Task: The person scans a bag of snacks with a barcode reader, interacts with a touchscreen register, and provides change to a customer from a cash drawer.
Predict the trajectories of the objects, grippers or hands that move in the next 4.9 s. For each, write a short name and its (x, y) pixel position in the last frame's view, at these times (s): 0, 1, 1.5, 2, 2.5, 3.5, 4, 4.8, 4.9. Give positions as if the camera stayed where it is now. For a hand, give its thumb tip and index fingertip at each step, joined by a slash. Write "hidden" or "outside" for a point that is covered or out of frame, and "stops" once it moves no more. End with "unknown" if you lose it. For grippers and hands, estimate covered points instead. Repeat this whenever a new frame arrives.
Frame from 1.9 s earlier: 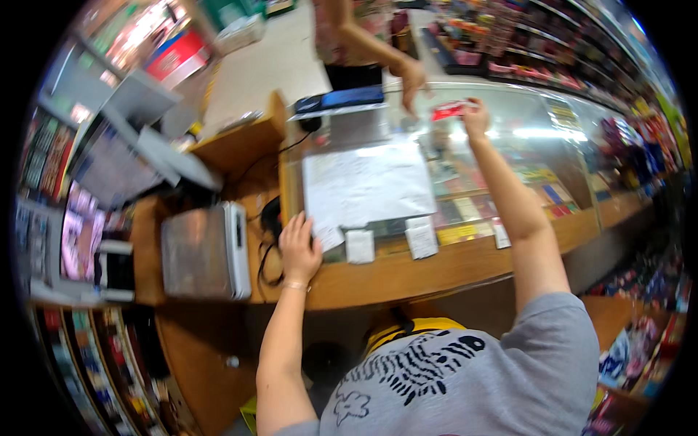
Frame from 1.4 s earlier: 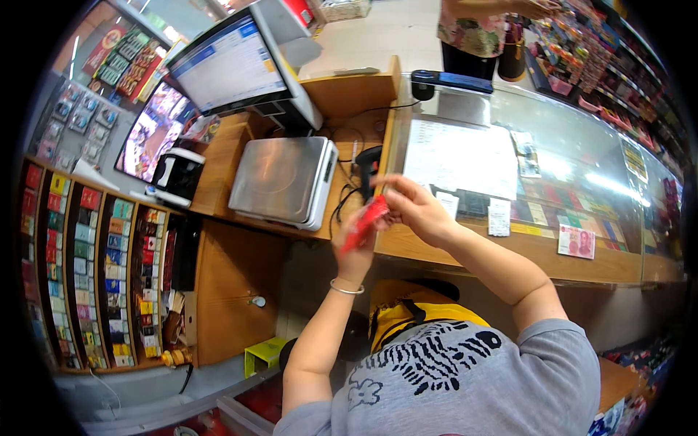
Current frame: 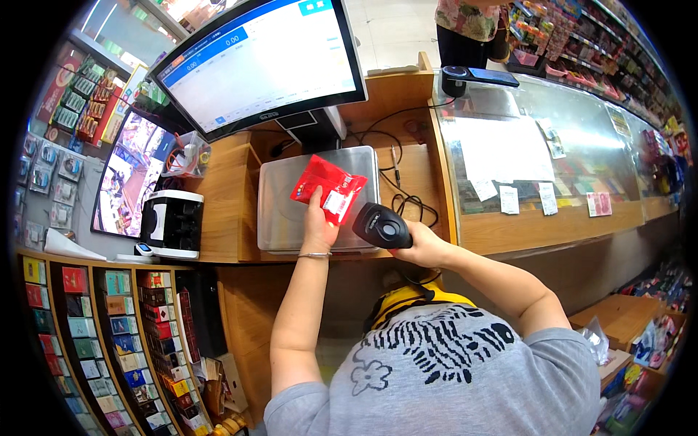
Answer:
red snack bag: (328, 189) (369, 194) (560, 122) (568, 128) stops
black barcode scanner: (382, 227) (401, 161) (406, 173) stops
blue 10-yuan note: (551, 138) (551, 138) (551, 138) (539, 133) (381, 230) (236, 302) (229, 313) (233, 292) (231, 286)
left hand: (317, 186)/(327, 181) (367, 196)/(369, 192) (424, 234)/(427, 231) (409, 278)/(412, 276) (379, 227)/(379, 207) (238, 297)/(246, 296) (232, 306)/(241, 308) (231, 282)/(235, 278) (228, 276)/(231, 269)
right hand: (392, 253)/(385, 232) (399, 177)/(403, 171) (561, 123)/(558, 124) (540, 137)/(545, 139) (394, 217)/(391, 206) (301, 143)/(289, 122) (272, 133)/(266, 115) (308, 114)/(299, 92) (313, 112)/(304, 92)

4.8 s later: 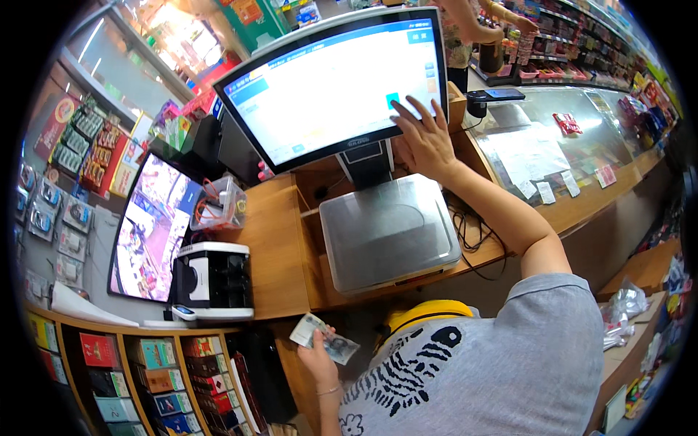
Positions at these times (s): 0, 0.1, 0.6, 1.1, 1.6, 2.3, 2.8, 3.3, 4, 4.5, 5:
blue 10-yuan note: (325, 339) (323, 333) (307, 336) (300, 371) (271, 255) stops
purple 5-yuan note: hidden hidden hidden hidden hidden hidden (289, 359) (291, 353) (293, 388) (295, 375) (290, 377)
few green 1-yuan notes: hidden hidden hidden hidden hidden hidden hidden hidden (281, 342) (281, 342) (288, 364)
left hand: (315, 329)/(317, 325) (311, 323)/(312, 316) (281, 336)/(285, 322) (262, 391)/(261, 371) (304, 418)/(300, 421) (318, 415)/(320, 415) (361, 410)/(362, 411) (328, 414)/(332, 412) (290, 387)/(290, 375) (299, 377)/(294, 367) (291, 373)/(296, 367)
right hand: (401, 139)/(394, 118) (405, 138)/(398, 118) (318, 334)/(318, 327) (302, 361)/(306, 367) (295, 265)/(297, 261) (303, 335)/(303, 339) (287, 362)/(291, 360) (301, 341)/(292, 345) (302, 364)/(298, 361) (277, 335)/(276, 332) (304, 370)/(304, 366)

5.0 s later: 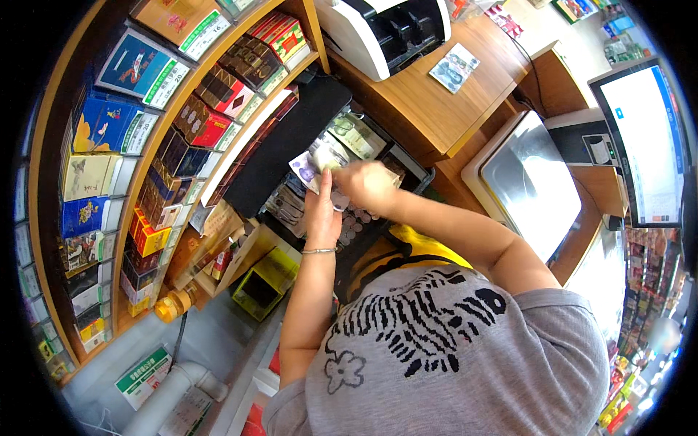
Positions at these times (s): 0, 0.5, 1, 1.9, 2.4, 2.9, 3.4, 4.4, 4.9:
purple 5-yuan note: (312, 174) (295, 177) (288, 182) (289, 170) (376, 141) (552, 208) (651, 264) hidden hidden
few green 1-yuan notes: (330, 161) (316, 188) (311, 194) (338, 166) (432, 172) (564, 232) (641, 278) (641, 233) hidden
left hand: (322, 173)/(328, 170) (308, 175)/(315, 171) (300, 182)/(310, 173) (309, 176)/(320, 163) (414, 159)/(416, 145) (564, 226)/(562, 215) (565, 259)/(564, 256) (518, 248)/(517, 245) (468, 243)/(471, 240)
right hand: (343, 186)/(345, 181) (351, 163)/(349, 156) (353, 166)/(352, 155) (353, 164)/(353, 163) (445, 186)/(444, 177) (563, 248)/(562, 238) (638, 276)/(638, 275) (634, 248)/(633, 243) (557, 232)/(559, 216)

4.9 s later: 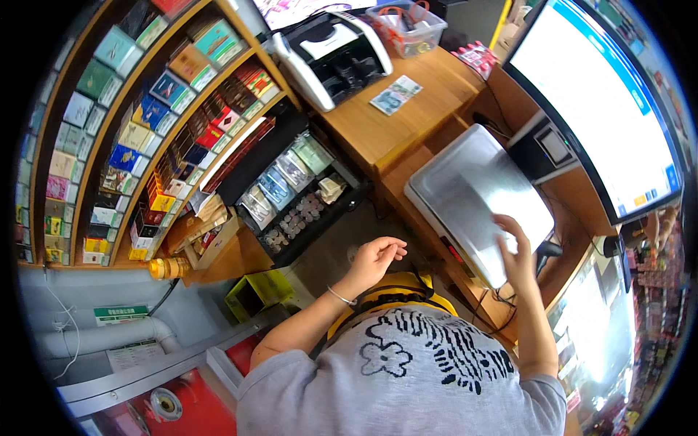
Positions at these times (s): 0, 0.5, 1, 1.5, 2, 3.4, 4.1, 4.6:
blue 10-yuan note: (396, 95) (403, 93) (305, 186) (324, 169) (416, 107) (385, 106) stops
left hand: (395, 247)/(402, 246) (292, 233)/(301, 231) (302, 205)/(294, 189) (306, 163)/(310, 165) (288, 189)/(295, 191) (300, 214)/(299, 210) (330, 178)/(320, 152) (315, 156)/(315, 152)
right hand: (501, 238)/(502, 220) (403, 117)/(405, 108) (324, 175)/(323, 179) (344, 158)/(344, 157) (425, 113)/(428, 115) (345, 199)/(344, 192) (371, 214)/(371, 208) (381, 218)/(381, 212)

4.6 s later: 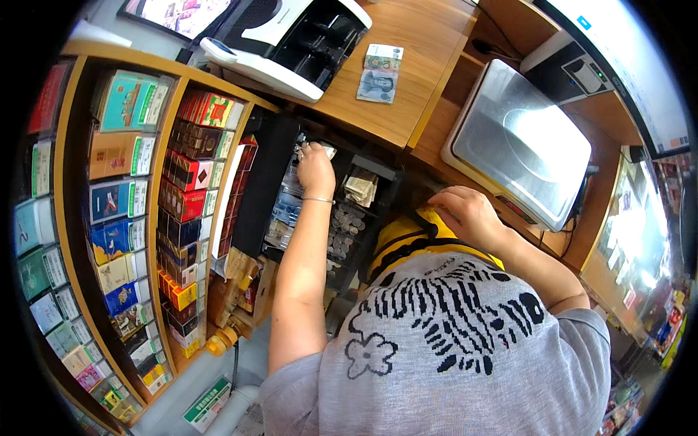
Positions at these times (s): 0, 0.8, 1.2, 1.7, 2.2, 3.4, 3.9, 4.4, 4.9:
thick stack of green 1-yuan notes: (318, 150) (343, 189) (334, 205) (321, 206) (311, 201) (338, 186) (516, 189) (607, 224) (606, 223)
green 1-yuan note: hidden hidden hidden hidden (353, 166) (377, 81) stops
left hand: (317, 154)/(315, 149) (306, 240)/(322, 181) (337, 199)/(350, 171) (324, 206)/(328, 186) (323, 198)/(318, 180) (345, 189)/(346, 168) (515, 192)/(507, 171) (597, 222)/(593, 207) (605, 221)/(602, 212)
right hand: (441, 209)/(437, 202) (364, 196)/(361, 192) (363, 209)/(361, 202) (358, 197)/(361, 195) (353, 185)/(351, 184) (381, 177)/(384, 178) (539, 198)/(547, 193) (622, 244)/(617, 228) (615, 237)/(614, 230)

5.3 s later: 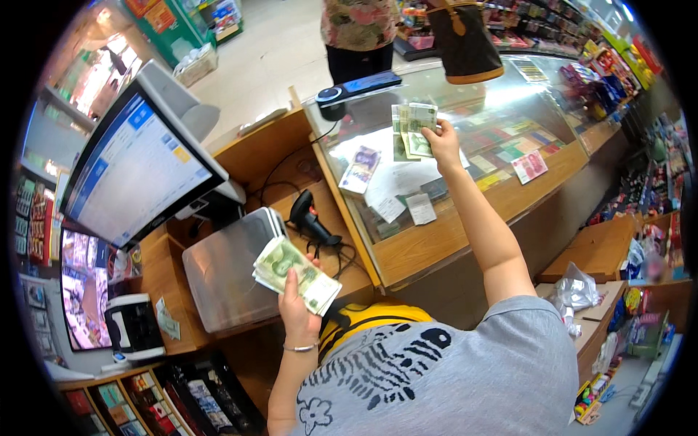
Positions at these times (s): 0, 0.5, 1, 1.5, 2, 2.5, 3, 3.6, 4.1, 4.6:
purple 5-yuan note: (360, 170) (360, 170) (360, 170) (360, 170) (360, 170) (360, 170) (357, 163) (329, 175) (150, 316) (151, 350)
thick stack of green 1-yuan notes: (296, 275) (311, 270) (316, 263) (310, 260) (284, 292) (241, 354) (226, 402) (222, 388) (223, 398) (216, 399)
small bunch of green 1-yuan notes: (414, 131) (432, 128) (434, 136) (434, 136) (434, 136) (434, 136) (434, 136) (434, 136) hidden hidden
green 1-yuan note: hidden hidden (330, 246) (341, 249) (440, 125) hidden hidden hidden hidden hidden
left hand: (290, 269)/(298, 255) (310, 265)/(313, 252) (313, 256)/(318, 244) (319, 252)/(313, 242) (283, 282)/(288, 270) (236, 350)/(240, 338) (219, 398)/(222, 388) (216, 384)/(219, 374) (216, 397)/(217, 385) (207, 403)/(202, 391)
right hand: (421, 130)/(426, 122) (416, 143)/(423, 130) (337, 252)/(338, 245) (342, 246)/(339, 240) (444, 130)/(453, 119) (290, 287)/(277, 288) (326, 170)/(338, 145) (336, 173)/(337, 167) (170, 308)/(160, 304) (220, 397)/(225, 392)

